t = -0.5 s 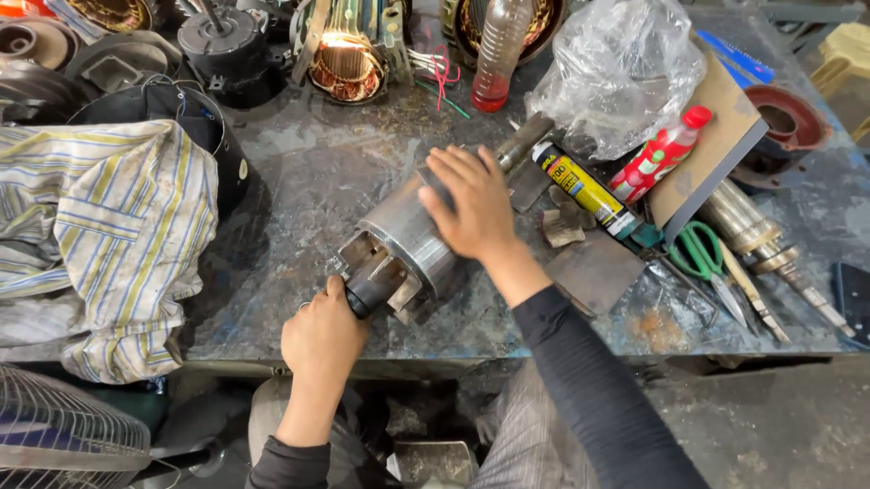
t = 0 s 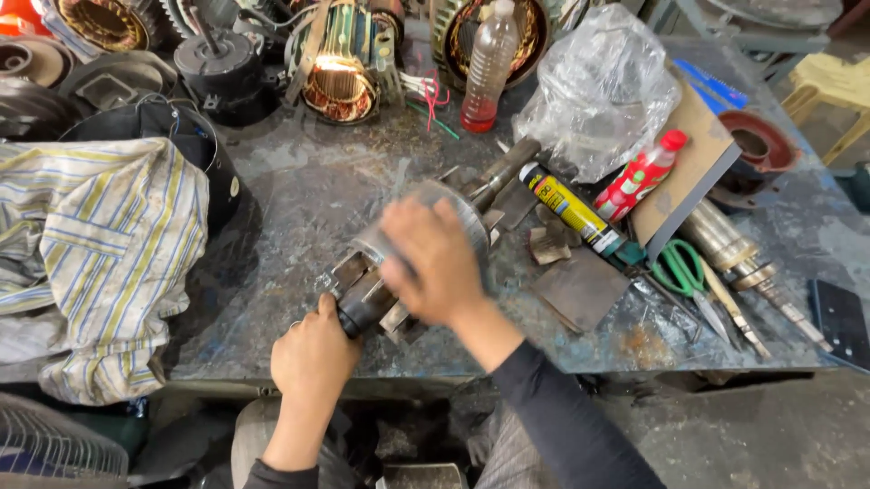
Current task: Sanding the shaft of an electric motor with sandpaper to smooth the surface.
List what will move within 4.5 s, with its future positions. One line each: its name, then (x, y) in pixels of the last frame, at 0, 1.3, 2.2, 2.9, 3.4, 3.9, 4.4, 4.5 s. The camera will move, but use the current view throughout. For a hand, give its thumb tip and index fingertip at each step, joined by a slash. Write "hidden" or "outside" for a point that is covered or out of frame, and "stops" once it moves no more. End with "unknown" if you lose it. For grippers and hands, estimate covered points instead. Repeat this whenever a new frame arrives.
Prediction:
steel motor rotor with shaft: (424, 247) (396, 226) (366, 208) (363, 206) (357, 203) (356, 195) (362, 196) (363, 197)
small dark sandpaper piece: (394, 250) (361, 234) (389, 166) (385, 159) (392, 159) (414, 158) (398, 160) (395, 160)
left hand: (349, 338)/(327, 309) (336, 312)/(312, 287) (320, 293)/(287, 258) (323, 291)/(284, 257) (309, 279)/(274, 244) (300, 275)/(268, 238) (310, 276)/(271, 241) (310, 280)/(271, 243)
right hand: (385, 259)/(377, 230) (356, 252)/(340, 210) (382, 176)/(381, 143) (359, 214)/(349, 174) (385, 168)/(395, 130) (406, 162)/(430, 140) (424, 195)/(435, 200) (408, 217)/(420, 219)

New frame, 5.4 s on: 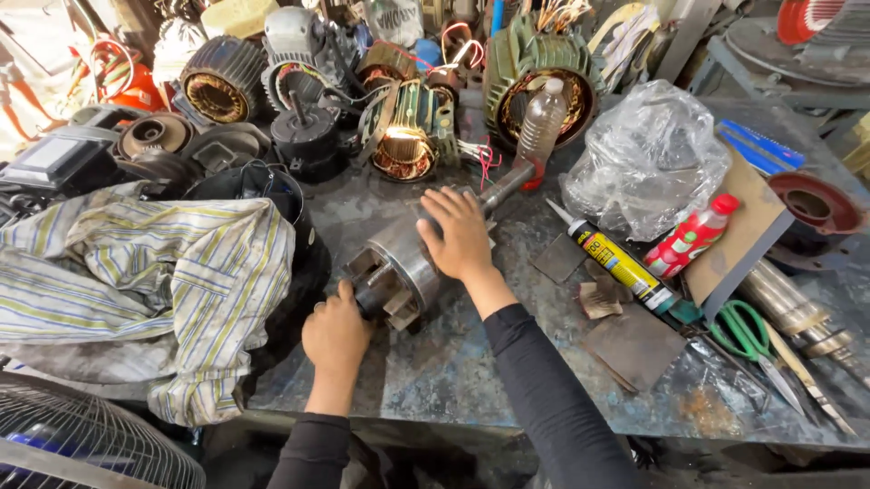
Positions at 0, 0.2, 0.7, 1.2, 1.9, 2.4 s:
steel motor rotor with shaft: (420, 255) (439, 254) (468, 280) (493, 314) (510, 311) (503, 322)
small dark sandpaper piece: (430, 217) (384, 273) (417, 298) hidden hidden (521, 276)
left hand: (353, 316)/(344, 287) (380, 338)/(354, 301) (413, 378)/(384, 331) (444, 407)/(418, 357) (455, 417)/(428, 365) (258, 286)/(193, 256)
right hand: (418, 224)/(420, 200) (374, 284)/(372, 252) (403, 301)/(399, 280) (458, 283)/(455, 279) (405, 334)/(421, 336) (508, 276)/(500, 262)

